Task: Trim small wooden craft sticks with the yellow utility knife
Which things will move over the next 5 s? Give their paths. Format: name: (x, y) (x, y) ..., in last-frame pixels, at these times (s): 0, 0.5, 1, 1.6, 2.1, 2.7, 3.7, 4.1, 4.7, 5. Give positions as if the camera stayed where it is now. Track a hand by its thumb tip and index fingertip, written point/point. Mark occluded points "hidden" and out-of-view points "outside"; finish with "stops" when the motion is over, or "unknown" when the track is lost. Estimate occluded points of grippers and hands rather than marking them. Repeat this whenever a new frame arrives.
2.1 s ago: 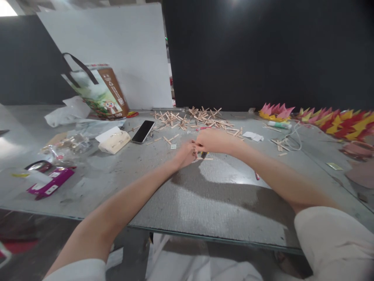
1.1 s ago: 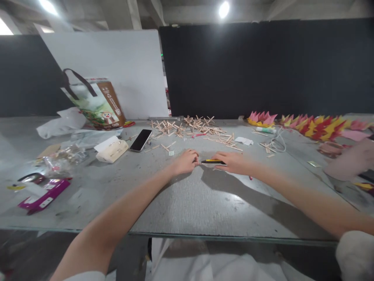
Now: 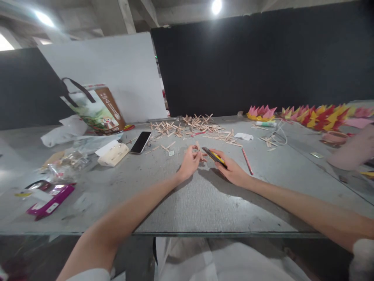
left hand: (204, 149)/(199, 150) (203, 151)/(198, 149) (203, 152)/(199, 149) (203, 154)/(201, 149) (204, 155)/(204, 149) (204, 152)/(200, 142) (204, 154)/(200, 141) (203, 154)/(202, 142) (200, 158)/(202, 144) (200, 159)/(202, 145)

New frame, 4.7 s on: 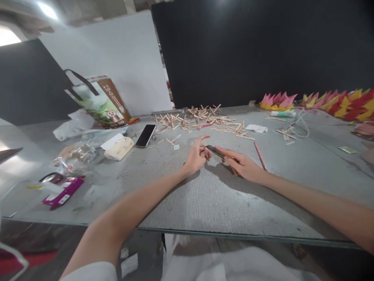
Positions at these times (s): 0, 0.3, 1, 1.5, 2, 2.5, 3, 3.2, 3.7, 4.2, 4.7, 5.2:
small wooden craft stick: (205, 148) (204, 148) (205, 147) (205, 144) stops
left hand: (207, 152)/(209, 137) (207, 153)/(210, 138) (210, 150)/(209, 136) (211, 149)/(206, 134) (212, 149)/(204, 132) (212, 148)/(208, 138) (214, 148)/(208, 138) (214, 148)/(208, 138) (205, 145)/(206, 139) (203, 139)/(204, 144) (205, 142)/(204, 144) (205, 144)/(204, 145)

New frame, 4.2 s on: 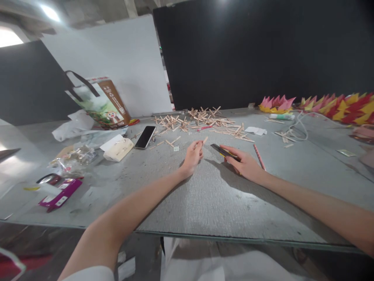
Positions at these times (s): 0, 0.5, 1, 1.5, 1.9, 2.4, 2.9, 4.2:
left hand: (203, 141)/(203, 145) (205, 144)/(204, 146) (205, 146)/(203, 146) (206, 146)/(204, 146) (206, 148)/(203, 146) (210, 154)/(208, 148) (207, 145)/(205, 147) (211, 147)/(208, 146)

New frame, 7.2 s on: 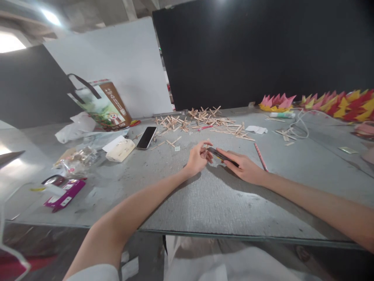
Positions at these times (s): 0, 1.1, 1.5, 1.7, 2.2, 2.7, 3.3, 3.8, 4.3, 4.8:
left hand: (211, 150)/(212, 147) (210, 153)/(210, 146) (210, 153)/(210, 146) (209, 151)/(212, 144) (210, 152)/(211, 146) (212, 152)/(210, 146) (212, 152)/(210, 146) (210, 148)/(206, 140) (208, 147)/(206, 145) (210, 147)/(206, 148)

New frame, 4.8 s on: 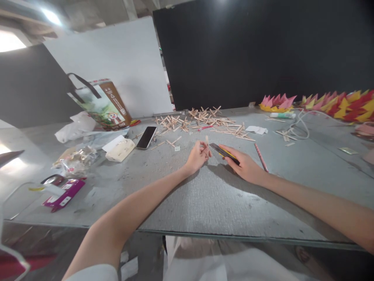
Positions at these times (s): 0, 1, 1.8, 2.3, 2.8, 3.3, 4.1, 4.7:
yellow and black utility knife: (225, 154) (225, 154) (224, 154) (224, 154) (235, 145) (232, 148) stops
left hand: (210, 147)/(206, 148) (206, 147)/(205, 148) (208, 147)/(204, 147) (207, 145)/(205, 147) (220, 160)/(223, 162) (219, 159)/(222, 160) (209, 164)/(218, 162) (215, 153)/(214, 157)
right hand: (227, 159)/(218, 146) (227, 159)/(217, 146) (226, 159)/(217, 147) (227, 159)/(218, 146) (228, 151)/(230, 155) (226, 153)/(231, 159) stops

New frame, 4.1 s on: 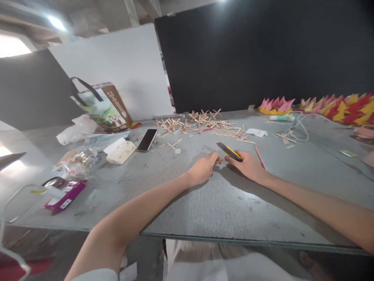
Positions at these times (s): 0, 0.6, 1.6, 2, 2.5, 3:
yellow and black utility knife: (230, 152) (231, 151) (225, 157) stops
left hand: (210, 167)/(218, 164) (215, 155)/(214, 159) (213, 151)/(211, 150) (213, 151)/(211, 149) (213, 151)/(211, 149) (211, 157)/(210, 150)
right hand: (225, 157)/(230, 163) (226, 156)/(231, 161) (228, 160)/(218, 150) stops

